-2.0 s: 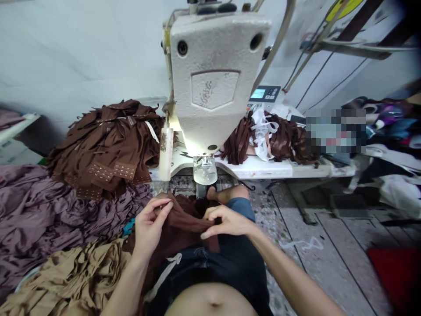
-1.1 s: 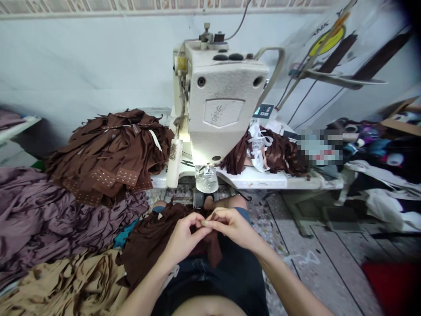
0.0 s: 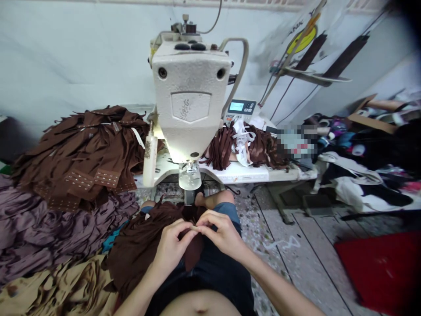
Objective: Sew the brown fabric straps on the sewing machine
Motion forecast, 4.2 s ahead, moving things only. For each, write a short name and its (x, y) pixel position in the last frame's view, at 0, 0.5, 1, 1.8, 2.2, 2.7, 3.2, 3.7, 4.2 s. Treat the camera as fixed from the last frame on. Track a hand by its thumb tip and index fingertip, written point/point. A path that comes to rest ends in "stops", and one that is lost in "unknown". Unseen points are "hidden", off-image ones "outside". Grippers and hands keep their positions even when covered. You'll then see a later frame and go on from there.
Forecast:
brown fabric garment piece: (193, 249) (192, 244) (193, 218) (201, 209) (197, 207) (183, 212) (188, 227) (189, 229) (196, 217)
left hand: (196, 229)/(197, 226) (194, 222)/(196, 228) (195, 206)/(199, 185) (202, 193)/(196, 177) (183, 195)/(183, 179) (175, 201)/(178, 208) (184, 215)/(188, 207) (187, 211)/(196, 205) (195, 197)/(200, 178)
right hand: (197, 226)/(197, 230) (193, 215)/(196, 222) (188, 175)/(194, 182) (205, 181)/(201, 190) (205, 181)/(205, 194) (196, 195)/(201, 202) (212, 209)/(207, 203) (198, 186)/(200, 191) (199, 165)/(201, 168)

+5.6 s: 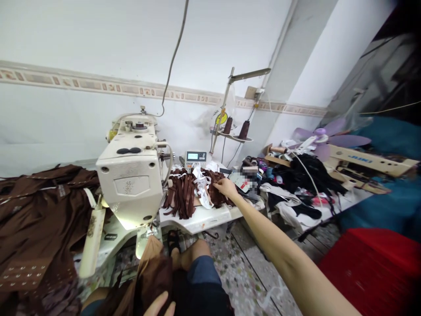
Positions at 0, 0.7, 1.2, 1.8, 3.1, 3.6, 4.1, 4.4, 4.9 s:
brown fabric garment piece: hidden hidden (152, 289) (162, 297) (159, 310) (159, 306) (143, 310) (147, 313) outside
brown fabric strap: hidden (193, 277) (182, 307) outside (160, 284) (159, 263) (155, 258) (166, 254) (159, 248)
right hand: (213, 181)/(215, 179) (197, 277)/(199, 279) (180, 287)/(185, 288) outside (162, 253)/(162, 266) (167, 249)/(168, 258) (150, 277)/(167, 280) (160, 261)/(163, 250) (158, 236)/(163, 237)

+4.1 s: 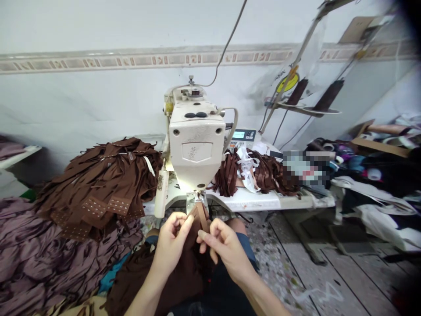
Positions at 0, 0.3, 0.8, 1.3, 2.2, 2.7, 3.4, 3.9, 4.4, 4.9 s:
brown fabric garment piece: (193, 253) (197, 256) (198, 259) (208, 250) (197, 242) (189, 257) (195, 276) (199, 257) (208, 254) (199, 230)
brown fabric strap: (203, 219) (214, 219) (206, 213) (205, 196) (216, 208) hidden hidden hidden hidden hidden
left hand: (190, 218)/(188, 223) (195, 232)/(194, 234) (198, 228)/(202, 227) (202, 230)/(204, 212) (166, 253)/(173, 242) (161, 238)/(157, 237) (205, 261)/(202, 269) (199, 233)/(208, 216) (202, 231)/(204, 210) (190, 253)/(200, 243)
right hand: (201, 232)/(212, 239) (210, 223)/(211, 215) (205, 202)/(208, 205) (204, 188)/(202, 189) (212, 233)/(219, 232) (223, 244)/(233, 244) (196, 249)/(199, 255) (202, 203)/(206, 203) (212, 228)/(212, 244) (230, 179)/(229, 180)

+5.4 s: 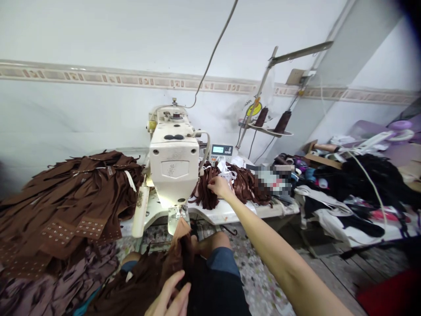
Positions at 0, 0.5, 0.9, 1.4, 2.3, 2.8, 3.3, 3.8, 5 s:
brown fabric garment piece: (181, 254) (181, 260) (182, 265) (178, 255) (186, 270) (186, 275) (185, 278) (193, 273) (187, 271)
brown fabric strap: hidden (217, 186) (213, 277) (214, 247) (183, 287) (186, 234) (186, 250) (192, 240) (190, 241)
right hand: (205, 179)/(207, 177) (218, 186)/(217, 185) (218, 278)/(217, 280) (213, 253)/(218, 257) (178, 300)/(185, 309) (181, 222)/(186, 226) (194, 244)/(193, 256) (200, 238)/(201, 248) (201, 231)/(201, 241)

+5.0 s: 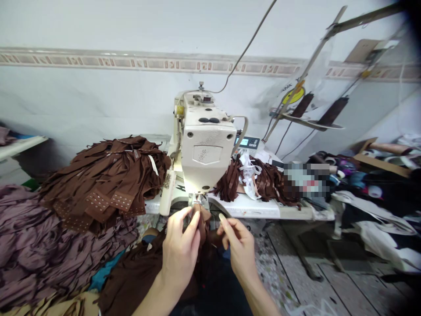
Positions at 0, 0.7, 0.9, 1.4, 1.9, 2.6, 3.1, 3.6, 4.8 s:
brown fabric garment piece: (204, 253) (200, 258) (200, 254) (200, 252) (207, 249) (191, 249) (196, 255) (204, 278) (206, 253)
brown fabric strap: (209, 226) (219, 223) (210, 233) (206, 206) (208, 196) (215, 214) hidden hidden hidden
left hand: (191, 227)/(201, 212) (199, 235)/(197, 237) (207, 255)/(206, 232) (193, 226)/(197, 220) (202, 226)/(206, 209) (165, 247)/(170, 245) (168, 225)/(173, 215) (205, 271)/(213, 267) (200, 235)/(211, 224)
right hand: (221, 220)/(219, 229) (212, 226)/(213, 218) (215, 229)/(216, 229) (207, 195)/(209, 198) (205, 189)/(204, 187) (211, 229)/(214, 235) (204, 263)/(222, 270) (212, 245)/(209, 258) (209, 219)/(200, 214)

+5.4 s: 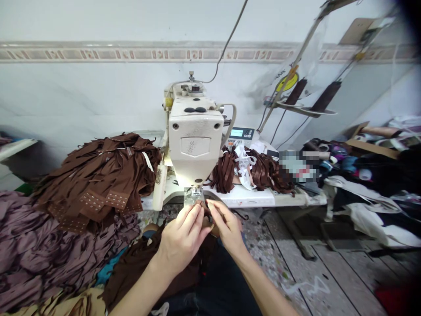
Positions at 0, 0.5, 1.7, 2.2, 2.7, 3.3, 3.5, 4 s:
brown fabric garment piece: (205, 241) (207, 231) (211, 246) (211, 255) (197, 241) stops
brown fabric garment piece: hidden hidden hidden (168, 257) (176, 262) (178, 262) (188, 262) (224, 283)
left hand: (206, 226)/(208, 209) (206, 218)/(205, 202) (200, 271)/(191, 282) (217, 297)/(216, 303) (176, 250)/(179, 251) (171, 234)/(169, 235) (171, 234)/(170, 233) (208, 267)/(215, 246)
right hand: (211, 208)/(204, 204) (207, 204)/(206, 213) (231, 225)/(233, 223) (227, 244)/(228, 242) (200, 255)/(201, 258) (191, 279)/(192, 281) (219, 267)/(217, 262) (220, 274)/(220, 280)

